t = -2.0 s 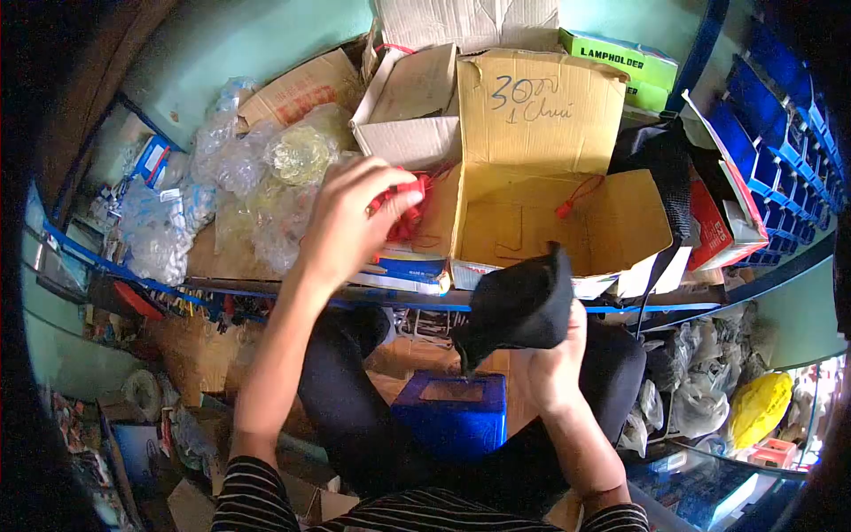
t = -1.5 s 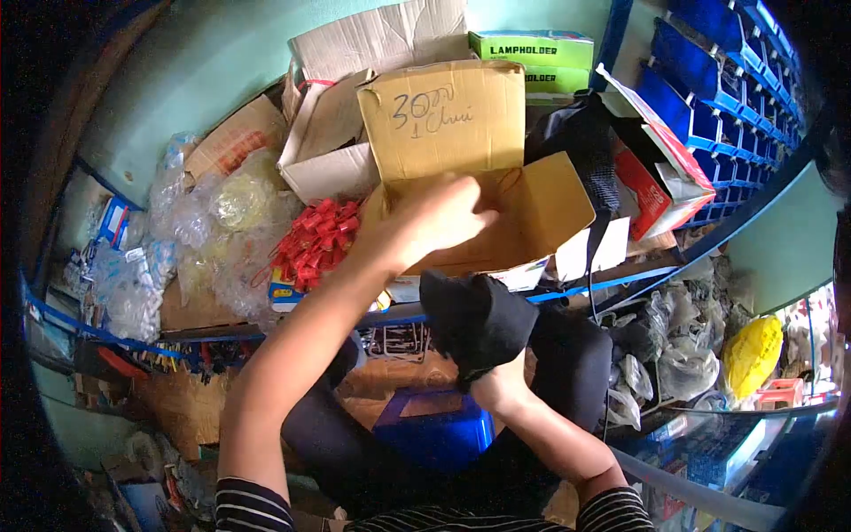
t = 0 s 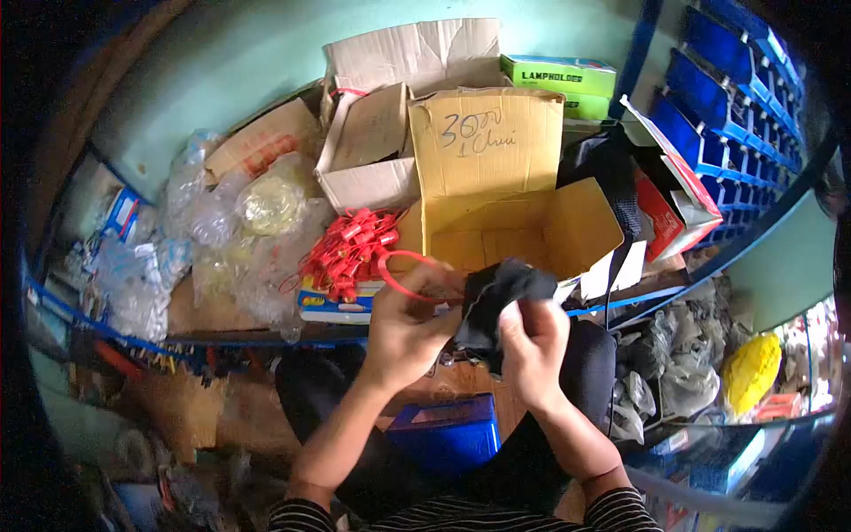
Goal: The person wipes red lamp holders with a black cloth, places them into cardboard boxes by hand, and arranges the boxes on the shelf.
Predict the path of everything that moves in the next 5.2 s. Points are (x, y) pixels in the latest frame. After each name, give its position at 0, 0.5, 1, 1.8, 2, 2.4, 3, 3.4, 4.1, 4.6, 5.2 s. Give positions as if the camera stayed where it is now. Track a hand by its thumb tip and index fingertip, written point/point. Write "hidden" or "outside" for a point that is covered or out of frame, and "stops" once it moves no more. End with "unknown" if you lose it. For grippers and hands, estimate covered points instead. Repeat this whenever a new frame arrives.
black cloth: (499, 303) (481, 283) (450, 280) (441, 295) (454, 291) (459, 294) (433, 302) (466, 304) (429, 306) (453, 317) (703, 105)
red lamp holder with wire loop: (452, 301) hidden hidden hidden (432, 320) (441, 319) hidden hidden hidden (472, 342) (372, 310)
left hand: (481, 305)/(463, 299) (450, 307)/(447, 296) (434, 284)/(419, 281) (417, 291)/(417, 280) (422, 291)/(423, 279) (423, 288)/(424, 286) (401, 284)/(405, 286) (431, 290)/(423, 274) (458, 334)/(458, 321) (479, 345)/(477, 332) (394, 305)/(389, 313)
right hand: (487, 307)/(484, 285) (482, 290)/(469, 284) (439, 307)/(441, 301) (433, 330)/(444, 305) (450, 315)/(449, 302) (455, 311)/(453, 295) (431, 340)/(424, 322) (454, 326)/(462, 312) (438, 346)/(436, 308) (484, 311)/(487, 302) unknown

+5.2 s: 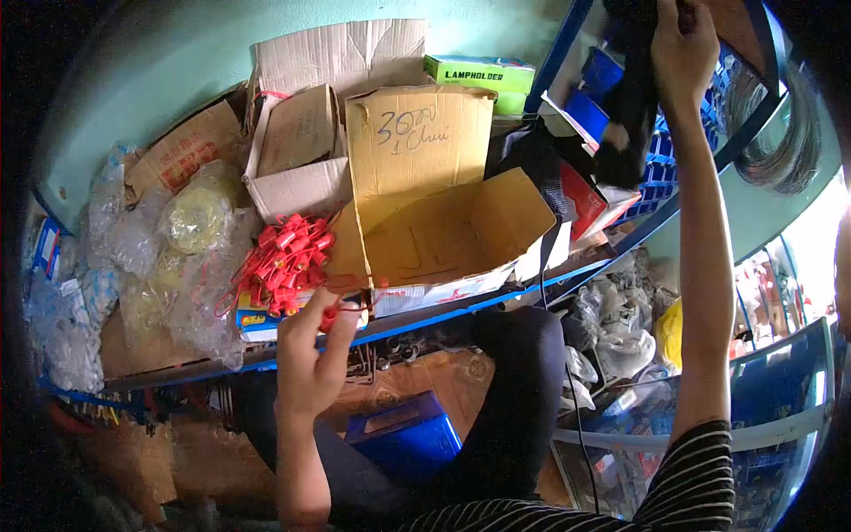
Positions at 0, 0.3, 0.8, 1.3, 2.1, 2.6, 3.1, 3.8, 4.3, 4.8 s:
black cloth: (630, 100) (573, 150) stops
red lamp holder with wire loop: (328, 317) (297, 312) (367, 208) (365, 240) stops
bunch of red lamp holders: hidden hidden hidden hidden (287, 229) (318, 244) (301, 244) (313, 240) (339, 223) (320, 244)
left hand: (352, 308)/(345, 317) (316, 299)/(314, 311) (380, 210)/(359, 201) (359, 194)/(346, 193) (312, 231)/(303, 220) (323, 230)/(318, 224) (291, 206)/(287, 201) (341, 225)/(331, 222) (338, 209)/(353, 209) (308, 207)/(323, 200)
right hand: outside (570, 129)/(570, 127) (470, 152)/(461, 149) (389, 220)/(380, 213) (346, 231)/(344, 193) (378, 186)/(373, 186) (389, 221)/(395, 205) (390, 182)/(401, 203) (364, 247)/(356, 226) (406, 216)/(413, 193)

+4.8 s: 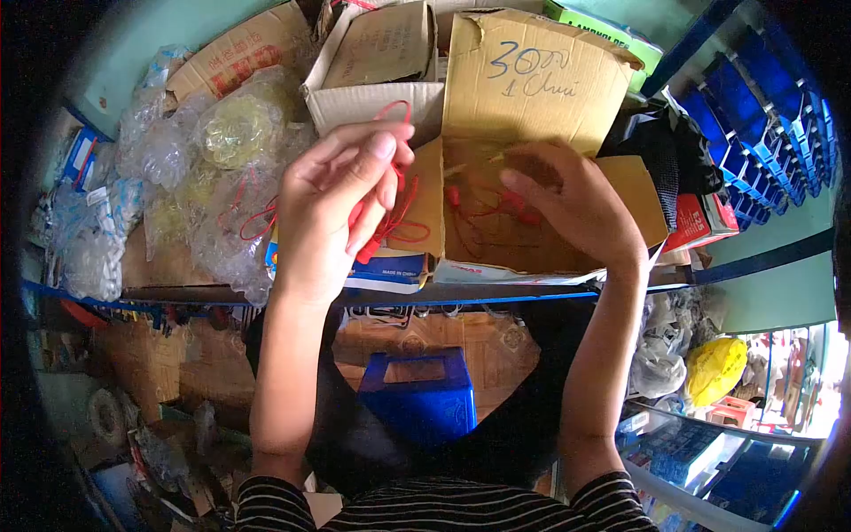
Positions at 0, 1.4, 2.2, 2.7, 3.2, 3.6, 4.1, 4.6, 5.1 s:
left hand: (380, 139)/(405, 132) (435, 185)/(436, 176) (397, 215)/(399, 215) (118, 351)/(119, 312) (218, 445)/(195, 436) (270, 422)/(240, 417) unknown
right hand: (507, 177)/(518, 149) (543, 161)/(542, 154) (433, 365)/(439, 366) (430, 351)/(434, 348) (422, 347)/(425, 347) (403, 377)/(408, 375) (388, 380)/(394, 378) stops

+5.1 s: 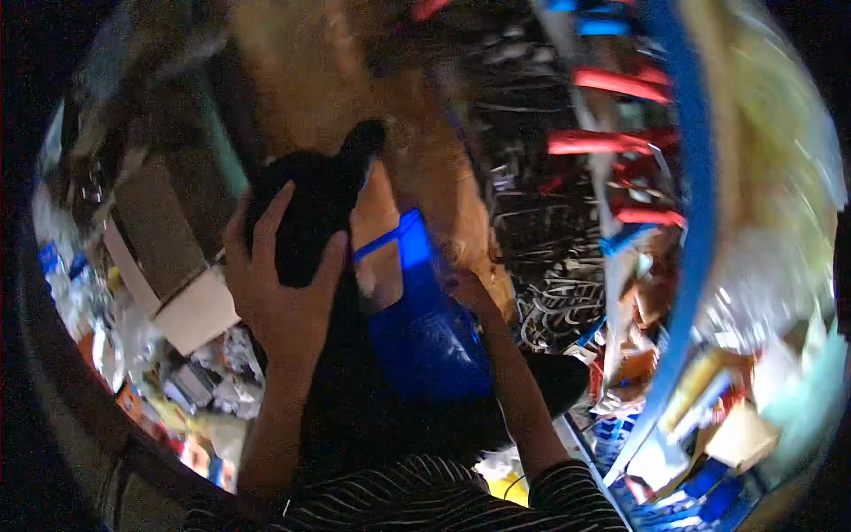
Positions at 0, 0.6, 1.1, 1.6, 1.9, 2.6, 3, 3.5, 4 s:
bunch of red lamp holders: hidden hidden hidden (734, 415) (738, 433) (770, 475) (779, 457) (783, 448) (787, 453)
left hand: (329, 242)/(281, 190) (566, 423)/(571, 403) (462, 363)/(482, 341) (500, 366)/(499, 348) (606, 466)/(603, 448) (765, 488)/(790, 464) (783, 463)/(784, 447) (784, 456)/(778, 443) (790, 460)/(778, 448)
right hand: (439, 286)/(439, 283) (616, 526)/(624, 529) (714, 488)/(737, 472) (714, 423)/(742, 405) (731, 439)/(744, 423) (761, 481)/(770, 463) (746, 476)/(755, 458) (723, 490)/(727, 470) (712, 482)/(717, 464)

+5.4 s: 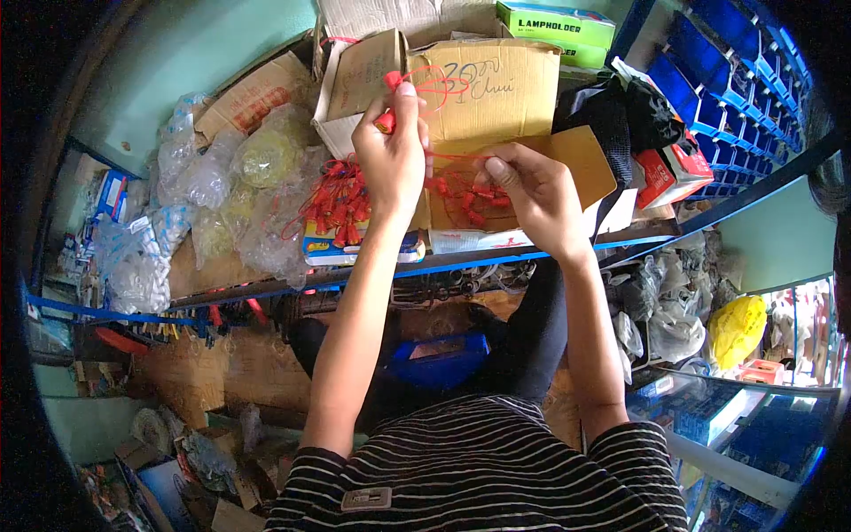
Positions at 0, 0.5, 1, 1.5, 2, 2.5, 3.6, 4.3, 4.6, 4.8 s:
bunch of red lamp holders: (392, 106) (394, 109) (386, 109) (384, 108) (400, 102) (460, 138) (443, 141) hidden hidden hidden
left hand: (405, 86)/(423, 110) (384, 80)/(410, 107) (370, 83)/(394, 106) (349, 79)/(377, 92) (382, 81)/(411, 103) (479, 136)/(481, 159) (434, 118)/(451, 145) (371, 230)/(337, 185) (371, 222)/(346, 191) (356, 211)/(342, 185)
right hand: (490, 164)/(482, 166) (450, 191)/(456, 177) (472, 190)/(476, 174) (511, 163)/(511, 155) (465, 185)/(461, 171) (516, 159)/(508, 142) (525, 163)/(525, 152) (532, 154)/(534, 135) (408, 194)/(405, 159) (366, 212)/(357, 176)

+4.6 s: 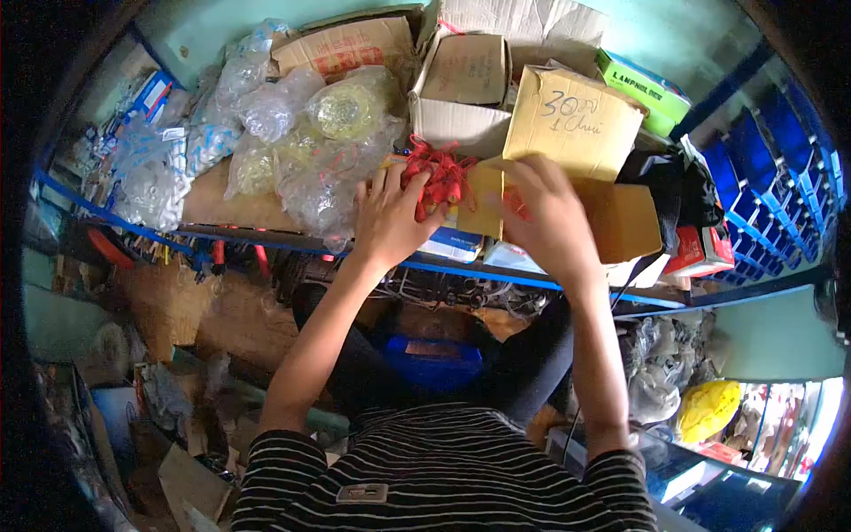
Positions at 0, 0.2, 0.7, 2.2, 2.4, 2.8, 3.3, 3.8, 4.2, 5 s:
bunch of red lamp holders: hidden (432, 170) (503, 118) (534, 157) (536, 155) (543, 159) (545, 159) (537, 184) hidden hidden
left hand: (439, 211)/(424, 172) (427, 195)/(421, 165) (428, 190)/(416, 159) (554, 145)/(555, 156) (553, 146)/(552, 159) (563, 153)/(558, 162) (566, 159)/(558, 184) (557, 151)/(560, 160) (576, 187)/(575, 171) (436, 159)/(429, 153)
right hand: (500, 198)/(506, 164) (438, 200)/(439, 161) (517, 120)/(508, 110) (587, 168)/(584, 166) (592, 165)/(585, 162) (614, 161)/(605, 152) (594, 175)/(602, 154) (625, 155)/(618, 159) (660, 168)/(648, 165) (606, 159)/(595, 165)

